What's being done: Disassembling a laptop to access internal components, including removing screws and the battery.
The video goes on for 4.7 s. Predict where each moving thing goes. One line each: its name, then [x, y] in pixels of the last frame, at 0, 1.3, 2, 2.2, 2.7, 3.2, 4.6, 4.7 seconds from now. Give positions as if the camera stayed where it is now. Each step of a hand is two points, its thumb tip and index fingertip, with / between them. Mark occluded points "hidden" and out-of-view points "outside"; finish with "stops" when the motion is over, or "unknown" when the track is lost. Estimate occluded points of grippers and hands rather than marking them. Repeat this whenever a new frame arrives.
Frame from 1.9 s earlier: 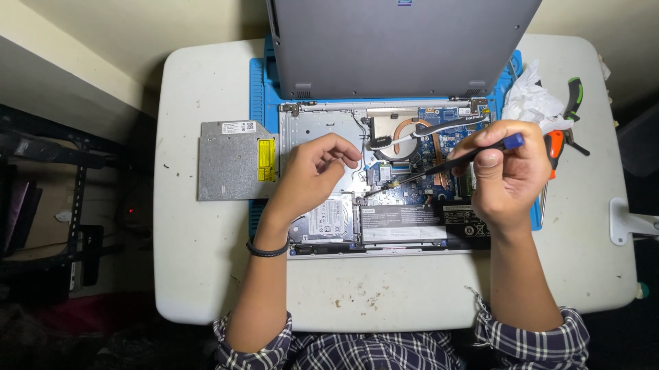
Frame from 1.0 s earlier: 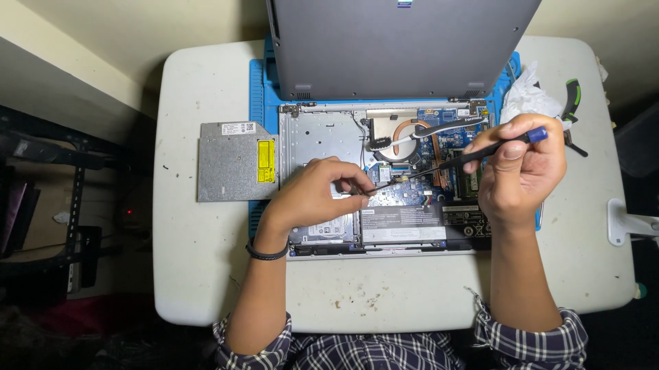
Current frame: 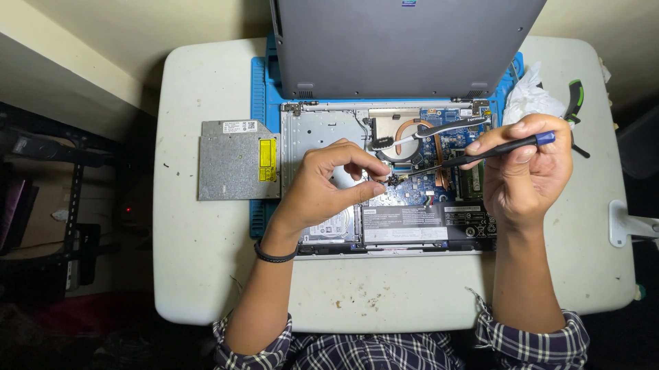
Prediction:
black precision screwdriver with blue cap: [460, 160] [483, 148] [481, 144] [477, 146] [463, 147] [453, 150] [477, 142] [481, 143]
left hand: [385, 187]/[384, 173] [377, 174]/[379, 169] [369, 162]/[374, 153] [370, 165]/[376, 157] [377, 176]/[374, 170] [390, 189]/[387, 183] [370, 163]/[363, 158] [374, 167]/[366, 161]
right hand: [524, 148]/[518, 134] [564, 123]/[552, 116] [560, 123]/[548, 114] [550, 122]/[545, 105] [528, 130]/[532, 104] [519, 138]/[523, 118] [558, 127]/[559, 120] [561, 127]/[562, 120]

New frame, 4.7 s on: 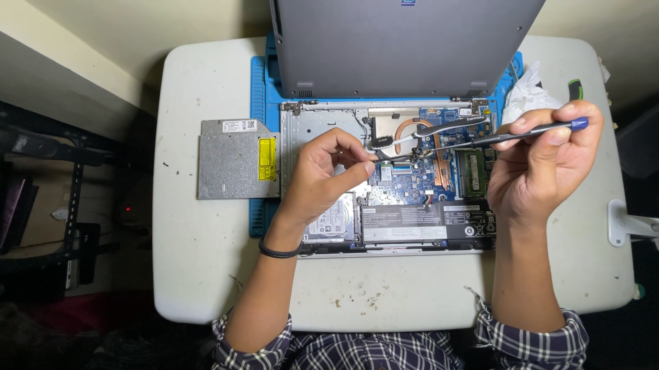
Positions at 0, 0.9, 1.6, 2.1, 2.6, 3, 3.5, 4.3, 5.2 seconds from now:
black precision screwdriver with blue cap: [480, 142] [431, 182] [441, 180] [432, 182] [422, 185] [394, 175] [387, 162] [383, 159] [394, 176]
left hand: [373, 166]/[366, 160] [349, 176]/[373, 159] [355, 194]/[367, 194] [351, 194]/[362, 195] [353, 198]/[360, 197] stops
right hand: [560, 126]/[561, 119] [473, 174]/[468, 160] [484, 173]/[489, 161] [470, 176]/[472, 165] [450, 179]/[433, 164] [386, 175]/[392, 146] [394, 154]/[394, 138] [374, 155]/[373, 122] [398, 175]/[390, 175]

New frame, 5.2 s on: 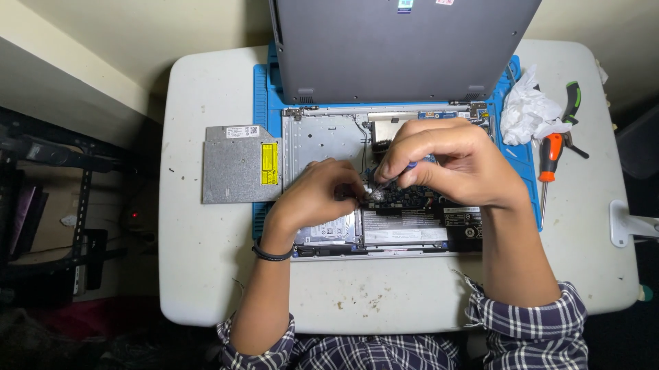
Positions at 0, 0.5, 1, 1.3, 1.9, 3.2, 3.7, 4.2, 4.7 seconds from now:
black precision screwdriver with blue cap: [392, 177] [395, 163] [421, 152] [437, 149] [445, 151] [447, 151] [446, 153] [461, 142] [476, 123]
left hand: [355, 202]/[361, 201] [353, 197]/[364, 196] [351, 198]/[361, 195] [362, 205]/[375, 204] [397, 200]/[387, 189] [383, 195]/[387, 188] [385, 188]/[387, 197] [368, 163]/[368, 168] [366, 159]/[369, 161]
right hand: [396, 175]/[388, 175] [412, 134]/[395, 127] [459, 120]/[454, 107] [486, 118]/[486, 104] [499, 115]/[505, 105] [501, 115]/[505, 97] [494, 113]/[492, 95] [525, 99]/[526, 85] [556, 93]/[560, 86]

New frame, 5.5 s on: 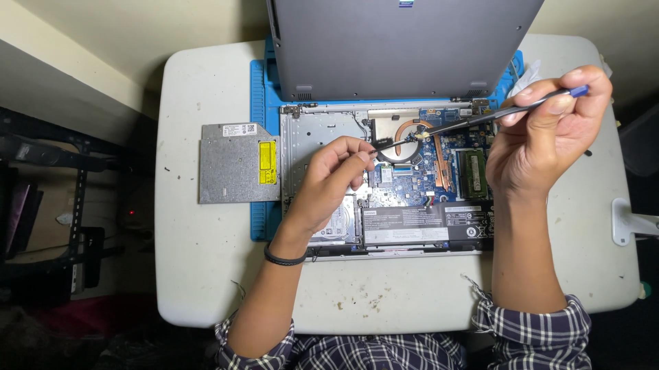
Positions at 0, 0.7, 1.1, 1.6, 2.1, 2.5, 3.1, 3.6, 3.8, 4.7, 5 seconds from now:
black precision screwdriver with blue cap: [480, 121] [431, 167] [421, 174] [388, 176] [385, 165] [374, 161] [360, 148] [362, 149] [368, 154] stops
left hand: [364, 156]/[372, 156] [356, 159]/[363, 159] [360, 163]/[369, 158] [368, 174]/[388, 174] [376, 174]/[390, 171] [373, 169]/[373, 158] [367, 170]/[371, 158] [354, 167]/[365, 158] [371, 173]/[376, 168] [351, 178]/[360, 170] [364, 173]/[364, 164]
right hand: [564, 91]/[567, 86] [469, 150]/[467, 141] [453, 158]/[447, 156] [380, 177]/[379, 166] [395, 156]/[362, 144] [370, 146]/[365, 134] [371, 142]/[342, 128] [372, 141]/[347, 129] [358, 157]/[352, 138] [364, 150]/[343, 133] [370, 152]/[345, 135]

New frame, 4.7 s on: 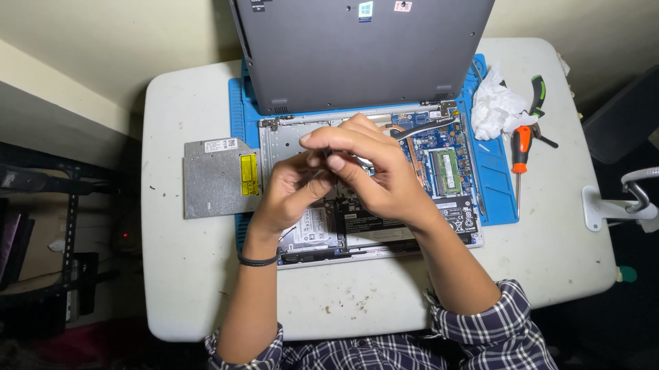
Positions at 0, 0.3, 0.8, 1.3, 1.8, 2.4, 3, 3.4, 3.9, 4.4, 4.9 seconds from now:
black precision screwdriver with blue cap: [328, 158] [330, 161] [343, 171] [344, 169] [347, 166] [402, 140] [406, 146] [403, 144] [408, 147] stops
left hand: [327, 184]/[335, 176] [336, 178]/[335, 169] [343, 182]/[356, 177] [346, 180]/[353, 183] [345, 180]/[351, 174] [350, 170]/[353, 157] [353, 168]/[354, 160] [353, 167]/[346, 160] [355, 167]/[357, 156] [356, 167]/[354, 157] [354, 164]/[356, 163]
right hand: [326, 155]/[305, 141] [332, 156]/[308, 143] [338, 158]/[335, 159] [329, 161]/[345, 158] [331, 162]/[344, 157] [444, 113]/[444, 107] [449, 131]/[450, 122] [448, 132]/[450, 122] [458, 129]/[459, 123] [457, 130]/[457, 126] [450, 133]/[453, 131]

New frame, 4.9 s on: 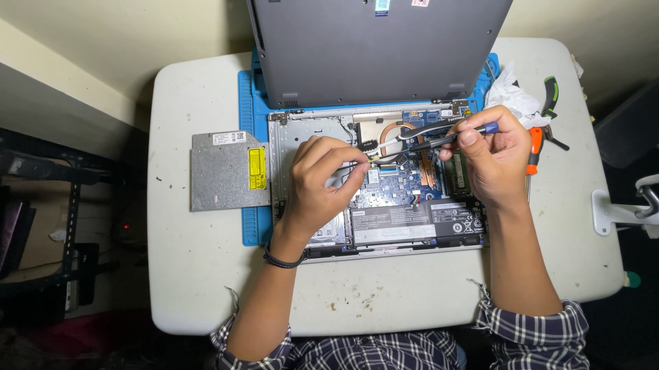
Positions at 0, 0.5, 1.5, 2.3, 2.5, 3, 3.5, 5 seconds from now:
black precision screwdriver with blue cap: [416, 148] [411, 148] [432, 144] [456, 141] [458, 143] [458, 141] [465, 149] [552, 183]
left hand: [367, 160]/[368, 159] [355, 158]/[356, 156] [341, 156]/[343, 155] [362, 166]/[363, 164] [362, 166]/[363, 169] [363, 166]/[368, 171] [377, 175]/[372, 173] [386, 188]/[389, 171]
right hand: [464, 132]/[466, 129] [455, 134]/[456, 132] [484, 119]/[479, 123] [524, 117]/[512, 117] [523, 120]/[514, 119] [520, 117]/[513, 121] [529, 129]/[522, 125] [595, 160]/[571, 160]

